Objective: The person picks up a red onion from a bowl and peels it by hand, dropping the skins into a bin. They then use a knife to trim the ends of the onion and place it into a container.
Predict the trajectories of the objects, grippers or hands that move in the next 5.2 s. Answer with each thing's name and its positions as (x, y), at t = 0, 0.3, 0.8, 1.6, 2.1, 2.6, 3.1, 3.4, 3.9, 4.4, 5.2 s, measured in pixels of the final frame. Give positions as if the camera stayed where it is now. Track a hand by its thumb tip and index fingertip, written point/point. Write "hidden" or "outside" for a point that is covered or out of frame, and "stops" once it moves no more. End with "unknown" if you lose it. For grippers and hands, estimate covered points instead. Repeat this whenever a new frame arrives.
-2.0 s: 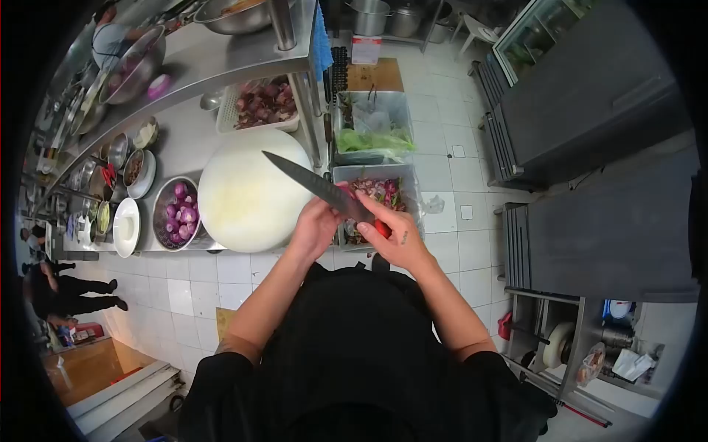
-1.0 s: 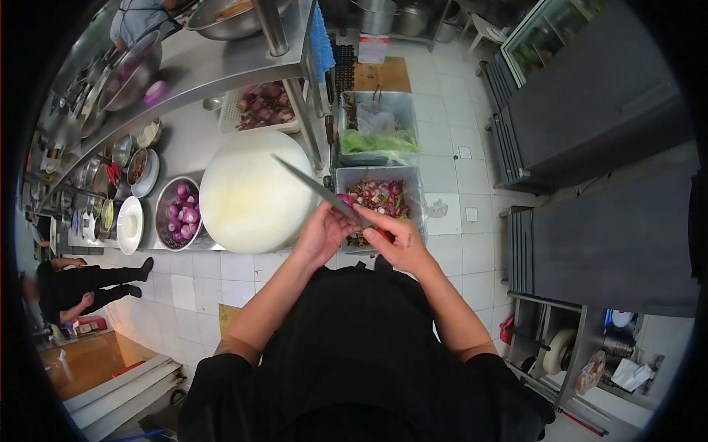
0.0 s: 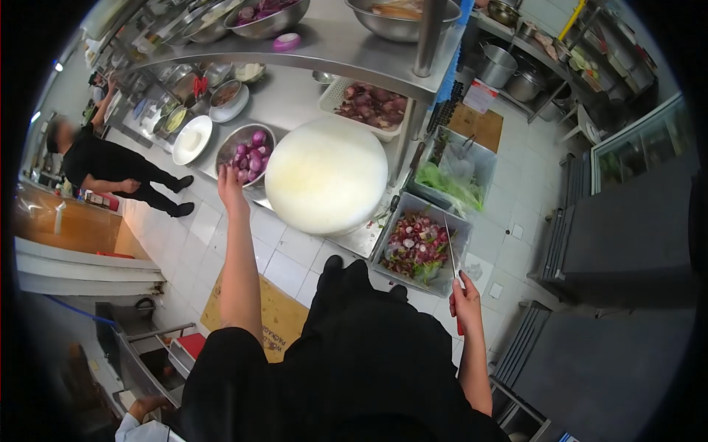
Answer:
red-handled chef's knife: (455, 275) (441, 270) (424, 269) (418, 298) (433, 288) (470, 306) (463, 276) (443, 257) (413, 232) (435, 275) (413, 232)
red onion: hidden hidden hidden hidden hidden hidden (357, 115) (390, 201) (409, 241) stops
left hand: (229, 167)/(225, 164) (250, 164)/(241, 154) (319, 95)/(323, 84) (370, 104)/(373, 94) (377, 114)/(378, 103) (376, 128)/(375, 114) (357, 103)/(362, 103) (389, 196)/(394, 191) (411, 235)/(414, 230) stops
right hand: (455, 281)/(460, 272) (434, 279)/(453, 265) (413, 279)/(427, 275) (402, 310)/(417, 306) (417, 308)/(432, 298) (461, 321)/(472, 308) (448, 295)/(456, 287) (437, 264)/(444, 256) (422, 267)/(433, 256) (436, 300)/(442, 297) (424, 267)/(435, 258)

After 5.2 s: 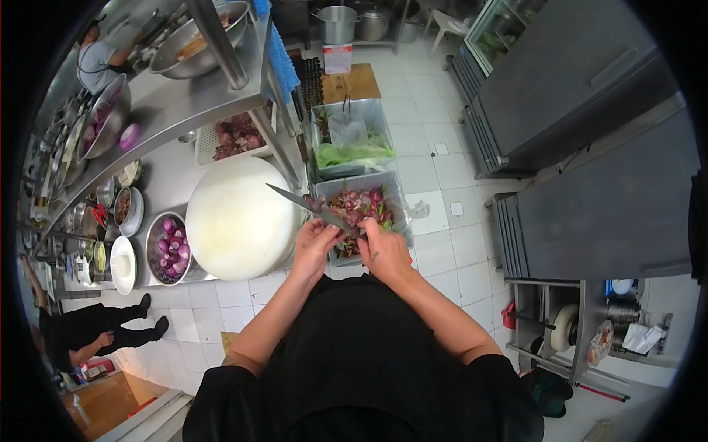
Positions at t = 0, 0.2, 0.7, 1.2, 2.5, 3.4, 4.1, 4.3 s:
red-handled chef's knife: (330, 218) (330, 217) (375, 236) (352, 207) (356, 214) (381, 195) (318, 204) (317, 209)
red onion: (334, 227) (336, 229) (345, 236) (329, 198) (325, 217) (355, 201) (333, 210) (336, 210)
left hand: (333, 223)/(331, 216) (334, 224)/(331, 217) (340, 233)/(341, 231) (313, 194)/(334, 194) (326, 229)/(323, 206) (341, 198)/(360, 190) (325, 212)/(336, 198) (326, 214)/(339, 202)
right hand: (361, 240)/(364, 227) (360, 242)/(366, 233) (391, 252)/(396, 248) (365, 239)/(373, 239) (374, 246)/(380, 238) (392, 235)/(403, 200) (344, 243)/(349, 199) (348, 246)/(351, 202)

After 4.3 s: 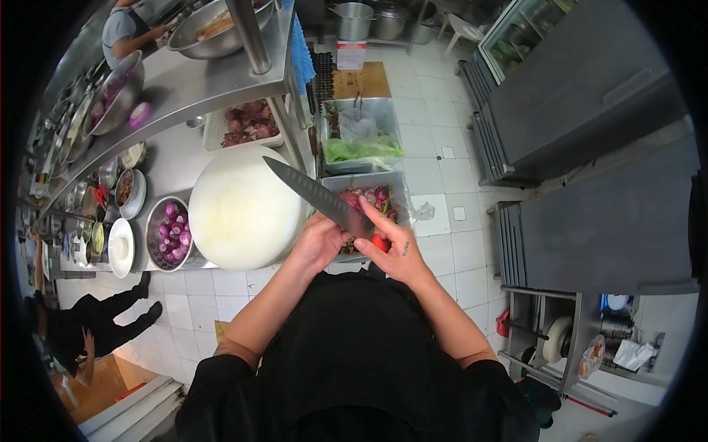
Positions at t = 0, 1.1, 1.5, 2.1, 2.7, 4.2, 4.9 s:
red onion: (347, 206) (346, 202) (337, 201) (333, 209) (338, 209) (345, 199) (336, 199)
left hand: (337, 209)/(351, 198) (342, 213)/(346, 195) (334, 216)/(335, 195) (333, 214)/(336, 195) (338, 220)/(336, 200) (334, 198)/(343, 191) (331, 205)/(331, 191)
right hand: (358, 243)/(365, 199) (353, 244)/(365, 196) (347, 244)/(353, 199) (351, 236)/(356, 200) (352, 244)/(354, 207) (356, 229)/(365, 191) (354, 231)/(354, 200)

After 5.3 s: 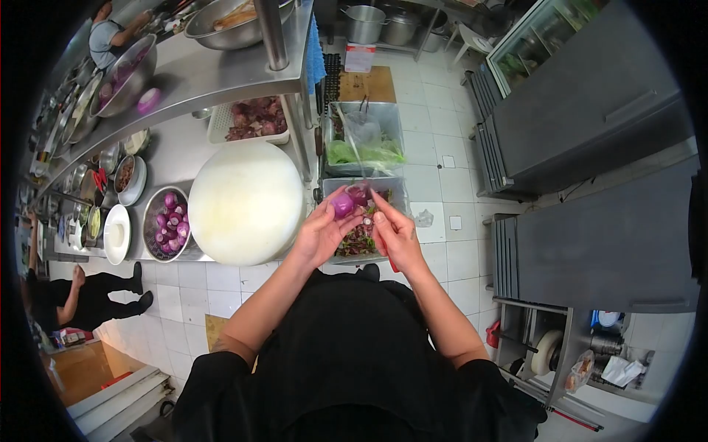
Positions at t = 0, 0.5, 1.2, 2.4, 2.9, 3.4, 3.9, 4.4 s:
red-handled chef's knife: (371, 199) (395, 189) (320, 207) (338, 202) (394, 190) (364, 209) (339, 204) (379, 199)
left hand: (334, 204)/(346, 189) (318, 191)/(341, 185) (328, 203)/(340, 196) (332, 201)/(344, 189) (320, 204)/(337, 186) (335, 208)/(345, 188) (339, 213)/(331, 192) (334, 211)/(337, 187)
right hand: (374, 216)/(371, 192) (395, 204)/(391, 187) (345, 242)/(356, 197) (362, 234)/(371, 196) (394, 207)/(389, 191) (372, 227)/(368, 202) (361, 237)/(375, 196) (383, 213)/(382, 196)

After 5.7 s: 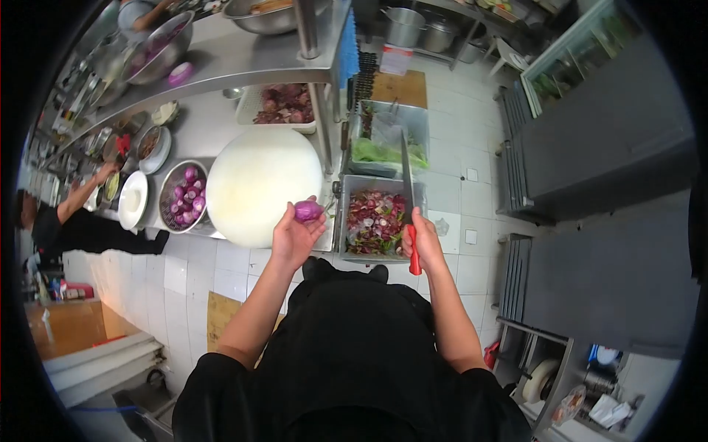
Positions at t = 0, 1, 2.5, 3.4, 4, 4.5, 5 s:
red-handled chef's knife: (409, 203) (380, 218) (330, 215) (400, 217) (325, 210) (332, 215) (396, 226)
red onion: hidden hidden (342, 213) (339, 211) (337, 214) (345, 218) (356, 226)
left hand: (288, 202)/(314, 199) (205, 137)/(205, 130) (340, 217)/(343, 207) (321, 204)/(339, 201) (334, 219)/(339, 205) (346, 224)/(346, 211) (347, 217)/(358, 220)
right hand: (416, 210)/(407, 203) (369, 226)/(385, 210) (365, 237)/(369, 224) (397, 240)/(405, 237) (360, 240)/(365, 226) (366, 243)/(373, 239) (406, 256)/(412, 253)

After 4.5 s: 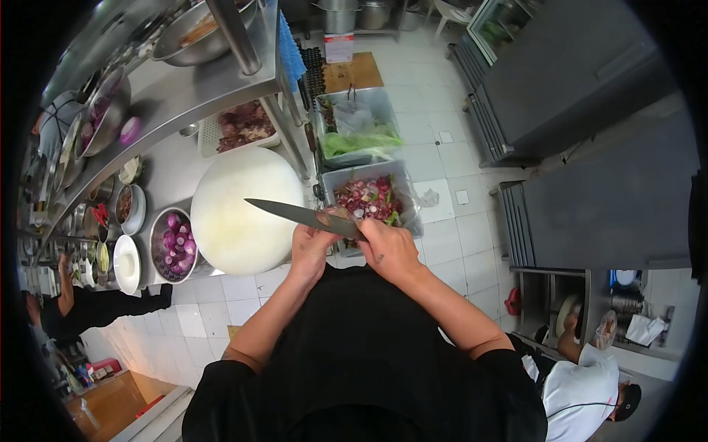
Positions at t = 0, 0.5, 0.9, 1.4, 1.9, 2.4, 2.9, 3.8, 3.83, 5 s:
red-handled chef's knife: (321, 220) (387, 211) (365, 199) (351, 205) (342, 216) (378, 215) (392, 194) (315, 222) (315, 222) (309, 211)
red onion: (334, 219) (347, 223) (338, 188) (334, 216) (326, 218) (347, 245) (359, 207) (330, 216) (330, 216) (330, 207)
left hand: (336, 225)/(333, 212) (336, 217)/(347, 217) (320, 186)/(343, 183) (324, 218)/(338, 203) (323, 232)/(325, 203) (347, 257)/(363, 214) (351, 212)/(357, 192) (329, 239)/(321, 200) (329, 239)/(321, 200) (333, 224)/(319, 188)
right hand: (362, 238)/(368, 232) (405, 238)/(410, 233) (375, 231)/(383, 229) (367, 242)/(377, 240) (361, 246)/(373, 243) (402, 249)/(400, 227) (404, 238)/(413, 204) (346, 260)/(349, 215) (346, 260)/(348, 215) (343, 248)/(349, 199)

